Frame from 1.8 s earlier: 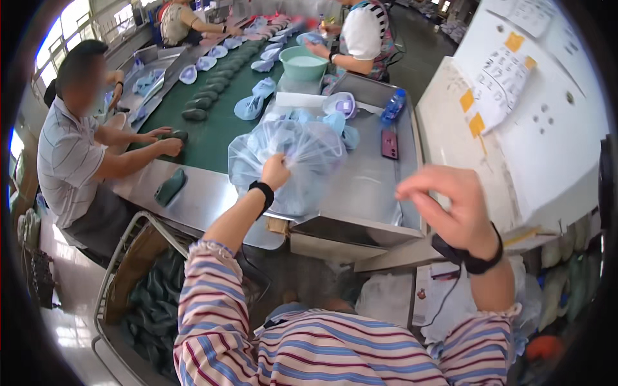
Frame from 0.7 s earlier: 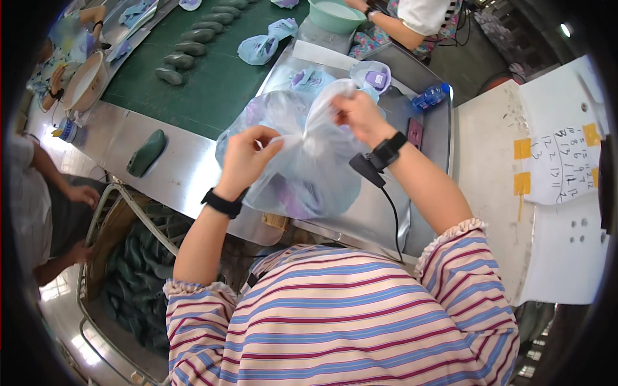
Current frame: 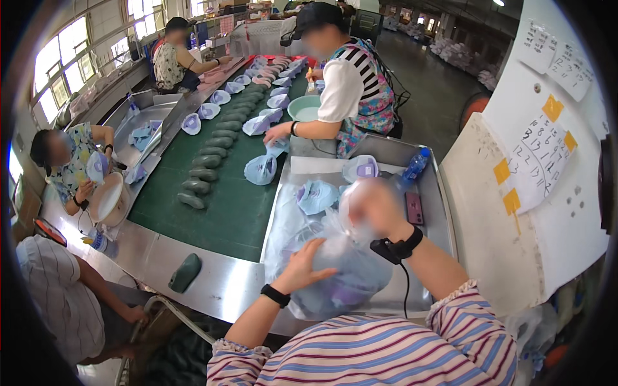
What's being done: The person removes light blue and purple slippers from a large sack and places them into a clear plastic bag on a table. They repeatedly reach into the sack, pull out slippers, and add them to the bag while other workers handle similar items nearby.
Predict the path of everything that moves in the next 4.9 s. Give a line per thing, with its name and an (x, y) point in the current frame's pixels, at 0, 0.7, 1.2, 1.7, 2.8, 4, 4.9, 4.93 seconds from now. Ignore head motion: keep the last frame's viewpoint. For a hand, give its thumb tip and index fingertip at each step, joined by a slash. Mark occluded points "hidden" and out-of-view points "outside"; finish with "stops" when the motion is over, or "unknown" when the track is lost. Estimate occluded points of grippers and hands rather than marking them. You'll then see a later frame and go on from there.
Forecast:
clear plastic bag: (330, 262) (344, 269) (338, 267) (328, 256) (310, 258) (302, 263) (303, 257) (304, 257)
left hand: (334, 265)/(325, 243) (321, 260)/(324, 256) (306, 273)/(296, 244) (244, 249)/(240, 248) (236, 273)/(233, 256) (246, 300)/(241, 297) (248, 249)/(244, 237) (248, 247)/(244, 236)
right hand: (359, 188)/(349, 197) (356, 250)/(346, 244) (336, 250)/(339, 246) (387, 217)/(389, 206) (392, 201)/(385, 194) (377, 269)/(370, 265) (349, 192)/(346, 190) (346, 195)/(341, 194)

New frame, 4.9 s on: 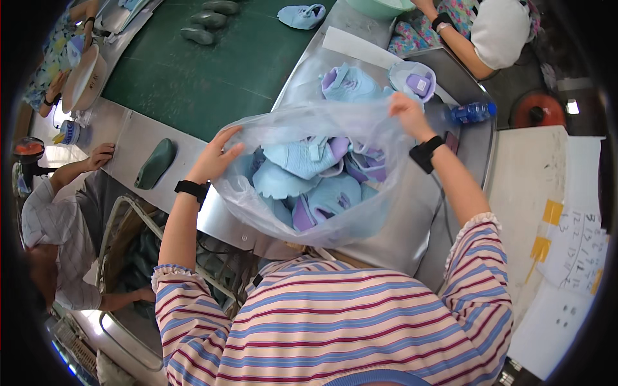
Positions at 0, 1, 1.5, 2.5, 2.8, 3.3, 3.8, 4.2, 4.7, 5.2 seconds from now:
clear plastic bag: (314, 174) (306, 175) (300, 176) (316, 183) stops
blue and purple shoe upper: hidden hidden hidden (264, 166) (269, 170) (288, 154) (248, 160) (160, 122) (209, 80) (105, 22)
blue and purple shoe upper: (307, 154) (307, 154) (307, 154) (297, 158) (303, 165) (359, 153) (337, 154) (435, 102) (409, 101) (420, 113)
blue and purple shoe upper: hidden hidden hidden hidden hidden (321, 245) (314, 243) (266, 138) hidden hidden
left hand: (242, 147)/(240, 128) (272, 230)/(277, 225) (282, 216)/(278, 190) (277, 208)/(278, 157) (304, 247)/(293, 179) (289, 185)/(298, 166) (258, 188)/(271, 179) (191, 131)/(191, 114) (205, 103)/(208, 94) (158, 22)/(165, 22)
right hand: (391, 111)/(387, 107) (372, 182)/(364, 170) (359, 162)/(349, 154) (329, 173)/(327, 143) (344, 165)/(340, 132) (350, 176)/(344, 162) (374, 159)/(363, 157) (452, 120)/(475, 101) (429, 109)/(428, 98) (406, 162)/(401, 156)

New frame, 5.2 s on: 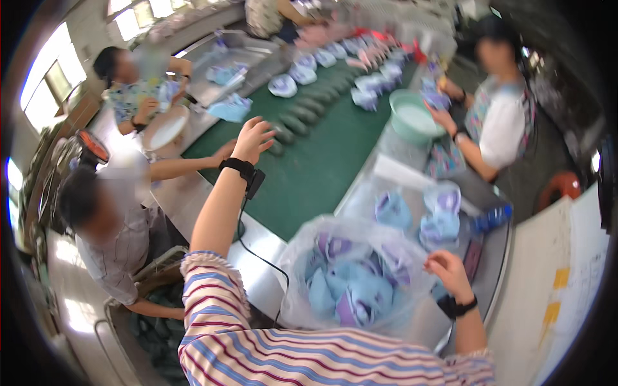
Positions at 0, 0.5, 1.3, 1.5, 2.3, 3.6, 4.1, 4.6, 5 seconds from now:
blue and purple shoe upper: (230, 108) (253, 125) (253, 125) (253, 125) hidden hidden hidden hidden hidden
blue and purple shoe upper: hidden hidden hidden hidden (421, 223) (318, 193) (316, 200) (342, 192) (336, 189)
stack of blue shoe uppers: hidden (399, 261) (400, 259) (405, 252) (404, 265) (348, 239) (352, 256) (445, 254) (454, 225)
left hand: (266, 126)/(267, 127) (370, 258)/(380, 243) (380, 240)/(393, 242) (384, 253)/(398, 238) (376, 266)/(391, 238) (311, 247)/(316, 229) (296, 237)/(316, 226) (315, 204)/(339, 199) (327, 189)/(332, 187)
right hand: (430, 263)/(427, 259) (416, 265)/(417, 252) (399, 273)/(411, 254) (391, 275)/(402, 255) (428, 259)/(424, 233) (362, 284)/(374, 272) (369, 297)/(381, 262) (434, 262)/(427, 247) (473, 228)/(460, 225)

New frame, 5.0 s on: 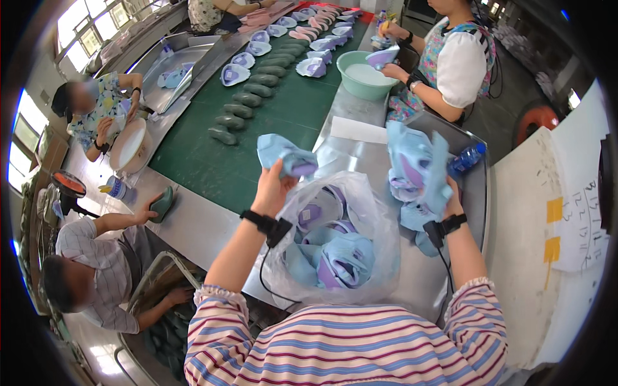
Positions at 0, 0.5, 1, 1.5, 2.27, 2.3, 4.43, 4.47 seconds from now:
blue and purple shoe upper: (287, 156) (364, 161) (364, 161) (364, 161) hidden hidden hidden hidden
stack of blue shoe uppers: (417, 169) (401, 183) stops
blue and purple shoe upper: (317, 207) (317, 207) (319, 205) (312, 219) (311, 217) (313, 223) (311, 202) (318, 188)
blue and purple shoe upper: hidden hidden (360, 205) (352, 214) (365, 217) (363, 221) (368, 215) (372, 207)
left hand: (278, 159)/(283, 156) (335, 151)/(336, 143) (314, 199)/(319, 185) (311, 212)/(319, 211) (297, 208)/(300, 206) (310, 215)/(313, 209) (306, 166)/(322, 156) (300, 166)/(319, 155)
right hand: (442, 170)/(427, 169) (465, 168)/(469, 164) (368, 197)/(371, 196) (370, 222)/(368, 214) (359, 196)/(348, 195) (355, 199)/(343, 199) (374, 220)/(360, 202) (375, 216)/(361, 200)

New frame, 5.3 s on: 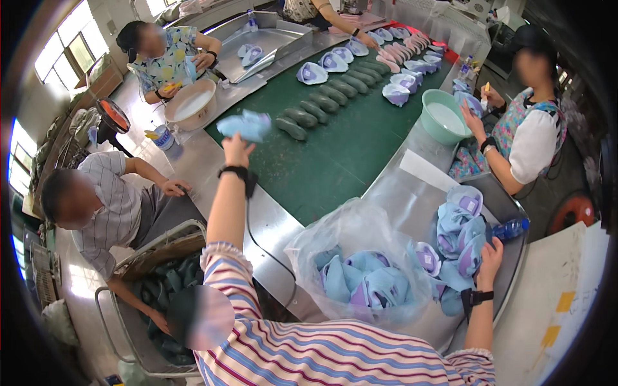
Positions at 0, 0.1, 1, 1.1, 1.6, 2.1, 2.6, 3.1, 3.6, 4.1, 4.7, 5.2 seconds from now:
blue and purple shoe upper: (244, 125) (236, 106) (241, 127) (241, 127) (241, 127) (241, 127) (241, 127) (241, 127) hidden hidden hidden hidden
blue and purple shoe upper: (381, 288) (381, 288) (381, 291) (389, 291) (427, 311) (417, 280) (435, 306) (435, 306) hidden hidden hidden hidden
blue and purple shoe upper: hidden hidden (387, 271) (390, 275) (415, 297) (377, 272) (403, 303) (398, 355) (394, 276) (424, 284) (300, 154) (250, 104)
blue and purple shoe upper: hidden hidden hidden hidden hidden hidden hidden (388, 265) (420, 253) (408, 240) (428, 249) (436, 247)
left hand: (240, 135)/(237, 135) (251, 119)/(248, 121) (359, 299)/(367, 275) (357, 298)/(365, 276) (361, 265)/(360, 255) (334, 219)/(337, 219) (359, 236)/(364, 233) (379, 231)/(363, 229) (365, 202)/(367, 197) (396, 222)/(399, 221) (414, 262)/(417, 245) (250, 110)/(240, 108)
right hand: (484, 248)/(491, 239) (464, 250)/(468, 240) (387, 294)/(395, 274) (404, 296)/(410, 281) (451, 308)/(450, 286) (438, 278)/(445, 267) (368, 309)/(362, 304) (417, 282)/(409, 263) (463, 271)/(453, 244) (457, 257)/(447, 236) (452, 277)/(444, 254) (396, 278)/(395, 270)

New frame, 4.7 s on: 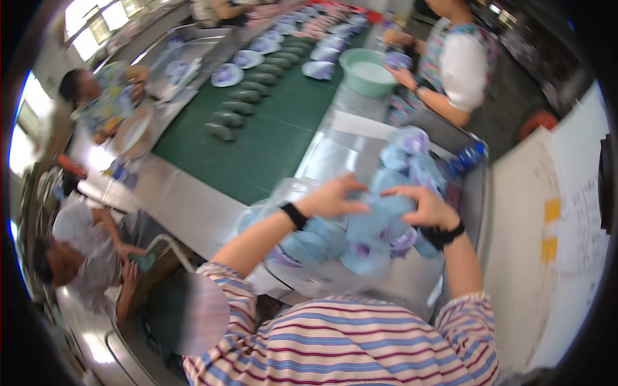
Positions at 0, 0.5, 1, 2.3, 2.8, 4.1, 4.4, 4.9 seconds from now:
blue and purple shoe upper: (222, 134) (180, 108) (186, 149) stops
blue and purple shoe upper: hidden hidden hidden (266, 223) (301, 216) hidden hidden hidden
blue and purple shoe upper: hidden hidden (319, 237) (339, 217) (325, 228) (382, 194) stops
blue and purple shoe upper: hidden hidden hidden hidden hidden (322, 236) (320, 241) (318, 208)
left hand: (364, 208)/(364, 192) (184, 114)/(176, 115) (293, 262)/(304, 235) (247, 207)/(253, 202) (293, 200)/(303, 194) (304, 240)/(300, 216) (327, 230)/(318, 209) (300, 211)/(300, 204)
right hand: (411, 214)/(394, 193) (354, 230)/(351, 223) (351, 209)/(351, 192) (354, 213)/(355, 186) (334, 212)/(330, 190) (354, 215)/(354, 203) (336, 243)/(337, 237) (333, 257)/(335, 229)

